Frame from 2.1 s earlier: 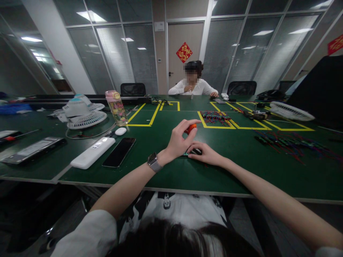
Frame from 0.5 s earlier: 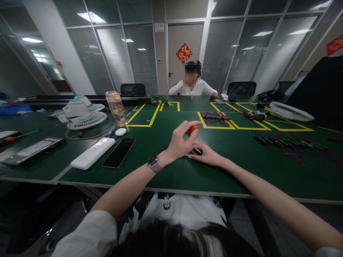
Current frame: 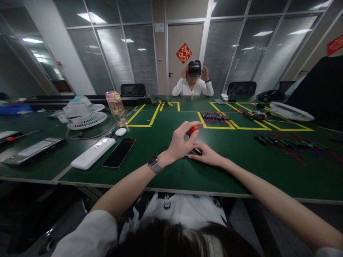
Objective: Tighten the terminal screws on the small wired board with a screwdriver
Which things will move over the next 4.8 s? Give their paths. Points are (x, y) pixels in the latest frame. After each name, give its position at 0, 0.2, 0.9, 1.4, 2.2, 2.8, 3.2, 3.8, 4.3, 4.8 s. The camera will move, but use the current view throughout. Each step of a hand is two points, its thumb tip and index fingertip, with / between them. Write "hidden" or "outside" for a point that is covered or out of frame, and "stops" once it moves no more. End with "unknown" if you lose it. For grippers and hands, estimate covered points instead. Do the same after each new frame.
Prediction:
left hand: (198, 131)/(203, 125) (198, 131)/(202, 125) (192, 128)/(200, 121) (199, 131)/(201, 126) (196, 128)/(196, 125) (188, 123)/(194, 122) (192, 125)/(193, 124) (193, 126)/(193, 124) (192, 125)/(193, 122) (190, 126)/(193, 117)

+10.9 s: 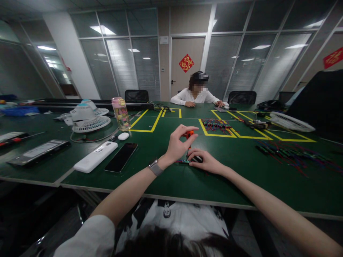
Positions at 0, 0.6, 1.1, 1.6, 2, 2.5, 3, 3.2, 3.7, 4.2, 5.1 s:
left hand: (197, 135)/(199, 130) (194, 133)/(196, 129) (187, 134)/(194, 126) (186, 143)/(188, 129) (189, 148)/(191, 134) (188, 147)/(192, 135) (186, 138)/(192, 128) (186, 137)/(193, 127) (189, 128)/(195, 122) (199, 135)/(200, 130) (191, 132)/(196, 126)

